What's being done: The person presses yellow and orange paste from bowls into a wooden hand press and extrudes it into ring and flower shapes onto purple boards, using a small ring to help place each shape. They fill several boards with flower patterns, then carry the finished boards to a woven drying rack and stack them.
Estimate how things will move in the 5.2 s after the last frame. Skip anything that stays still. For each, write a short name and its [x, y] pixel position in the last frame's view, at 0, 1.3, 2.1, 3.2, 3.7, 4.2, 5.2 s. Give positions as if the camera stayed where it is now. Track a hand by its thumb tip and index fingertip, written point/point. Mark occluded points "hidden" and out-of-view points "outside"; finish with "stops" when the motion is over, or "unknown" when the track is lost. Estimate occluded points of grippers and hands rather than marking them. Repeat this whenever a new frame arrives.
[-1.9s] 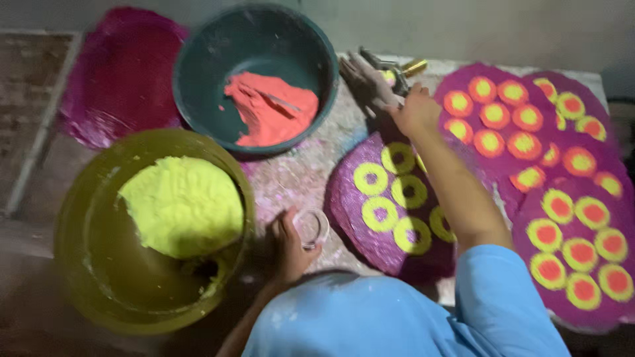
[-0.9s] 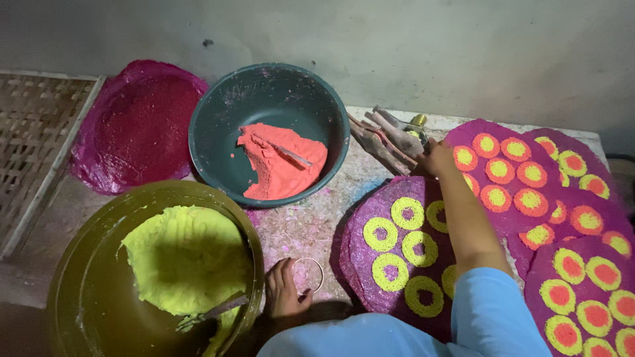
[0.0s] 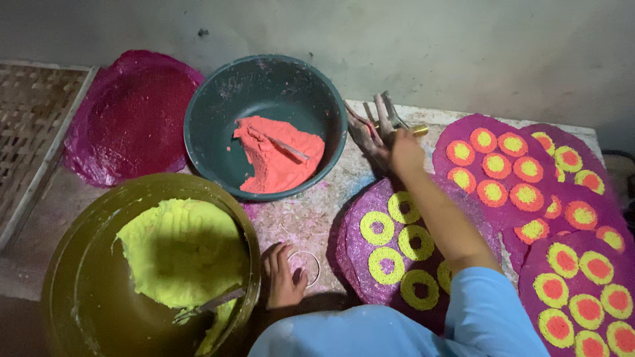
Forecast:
wooden hand press with orange paste: [368, 138] [415, 245] [407, 235] outside [233, 265] [230, 137] [223, 135]
metal spatula with orange paste: [280, 145] [280, 145] [280, 145] [280, 145] [280, 145] [283, 159] [290, 190]
left hand: [305, 271]/[291, 244] [365, 198]/[372, 213] [375, 209]/[378, 201] outside [147, 238]/[176, 255] [216, 145]/[211, 135] [214, 136]/[206, 128]
right hand: [373, 146]/[398, 128] [447, 276]/[447, 300] [439, 276]/[442, 287] outside [298, 247]/[293, 234] [271, 143]/[274, 118] [298, 194]/[286, 186]

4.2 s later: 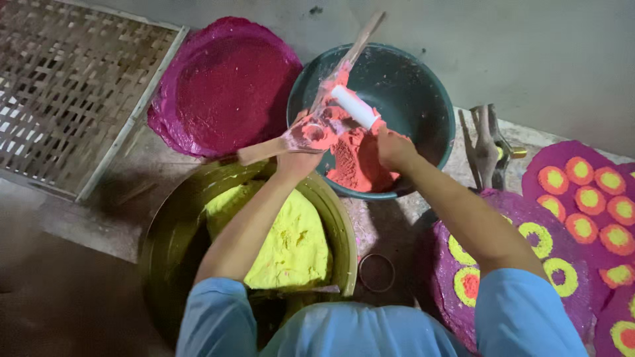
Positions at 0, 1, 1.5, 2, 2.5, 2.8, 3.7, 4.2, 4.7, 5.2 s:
wooden hand press with orange paste: [317, 124] [308, 122] [360, 144] [339, 140] [334, 135] [331, 118] [369, 131] [434, 312] [543, 322] outside
metal spatula with orange paste: [379, 161] [381, 192] [391, 154] [389, 153] [378, 144] [365, 156] [358, 175] [355, 183] stops
stack of round purple boards: [511, 268] [511, 268] [511, 268] [511, 268] [511, 268] [511, 268] [511, 268] [511, 268] [511, 268] [503, 278]
left hand: [329, 137]/[325, 125] [326, 127]/[319, 117] [361, 167]/[361, 140] [348, 154]/[349, 139] [348, 150]/[345, 122] [351, 133]/[346, 91] [363, 160]/[369, 159] [424, 301]/[426, 281] [515, 336]/[516, 309] [446, 311]/[421, 279]
right hand: [373, 141]/[380, 115] [397, 200]/[382, 189] [417, 168]/[415, 167] [443, 164]/[439, 160] [415, 165]/[417, 158] [380, 173]/[377, 149] [428, 135]/[433, 100] outside outside/[555, 336] outside

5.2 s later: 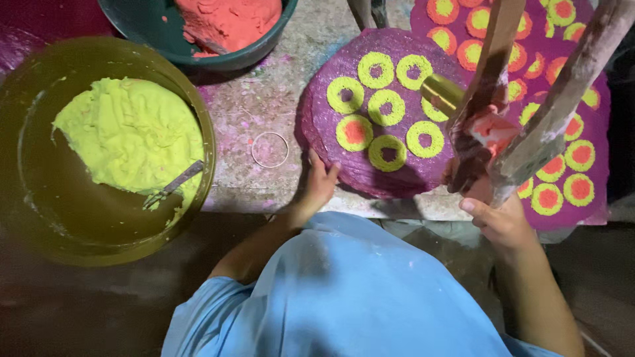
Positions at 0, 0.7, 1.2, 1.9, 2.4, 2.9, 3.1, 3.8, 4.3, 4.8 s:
wooden hand press with orange paste: [499, 124] [387, 143] [376, 113] [383, 127] [410, 148] [436, 142] [464, 141] [458, 120] [415, 85] [404, 71]
left hand: [340, 160]/[317, 139] [313, 60]/[369, 38] [303, 54]/[322, 50] [318, 61]/[339, 55] [363, 77]/[378, 83] [386, 61]/[408, 60] [413, 64]/[433, 63] [411, 34]/[438, 35] [354, 12]/[373, 25] outside/[368, 5]
right hand: [466, 205]/[474, 162] [444, 170]/[397, 190] [417, 136]/[407, 171] [429, 153]/[404, 186] [446, 178]/[437, 208] [476, 177]/[442, 197] [507, 177]/[484, 206] [488, 149]/[462, 181] [445, 109]/[441, 135] [438, 94]/[428, 123]

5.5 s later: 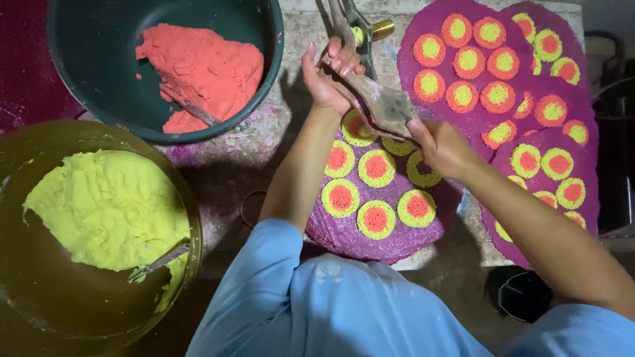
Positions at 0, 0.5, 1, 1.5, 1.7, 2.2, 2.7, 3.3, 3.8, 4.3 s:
wooden hand press with orange paste: [381, 104] [426, 109] [432, 119] [460, 150] [465, 159] [471, 158] [496, 152] [284, 212] [239, 212] [246, 234]
left hand: [309, 38]/[329, 52] [361, 35]/[379, 46] [364, 44]/[382, 62] [396, 74]/[410, 87] [400, 82]/[413, 96] [408, 72]/[427, 90] [431, 147]/[423, 117] [226, 245]/[223, 226] [252, 262]/[261, 252] [302, 290]/[312, 285]
right hand: [410, 122]/[416, 143] [461, 131]/[456, 169] [450, 139]/[450, 153] [484, 171]/[481, 199] [482, 178]/[481, 187] [480, 172]/[478, 181] [499, 169]/[483, 186] [328, 222]/[317, 233] [267, 219]/[260, 233] [325, 296]/[326, 277]

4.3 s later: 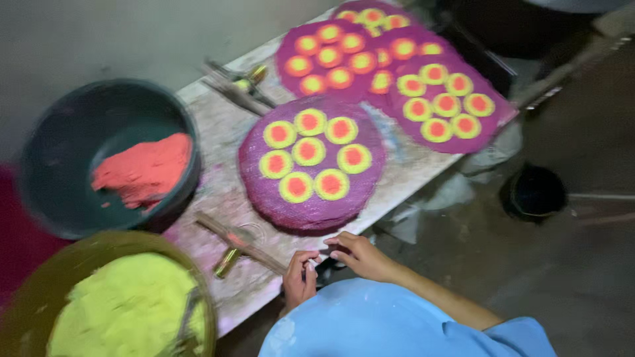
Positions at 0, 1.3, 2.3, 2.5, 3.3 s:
left hand: [312, 262]/[316, 253] [413, 140]/[401, 125] [570, 87]/[553, 86] [575, 84]/[557, 82] [570, 73]/[559, 65]
right hand: [334, 257]/[326, 244] outside unknown

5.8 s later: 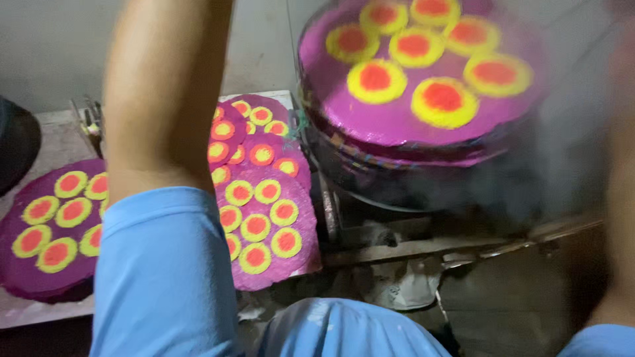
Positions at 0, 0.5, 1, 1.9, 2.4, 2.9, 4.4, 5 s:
steamer tray with strings and purple boards: [422, 74] [324, 132] outside hidden outside outside outside outside
right hand: [604, 5]/[600, 3] [488, 53]/[481, 55] [204, 164]/[197, 172] outside outside outside outside outside

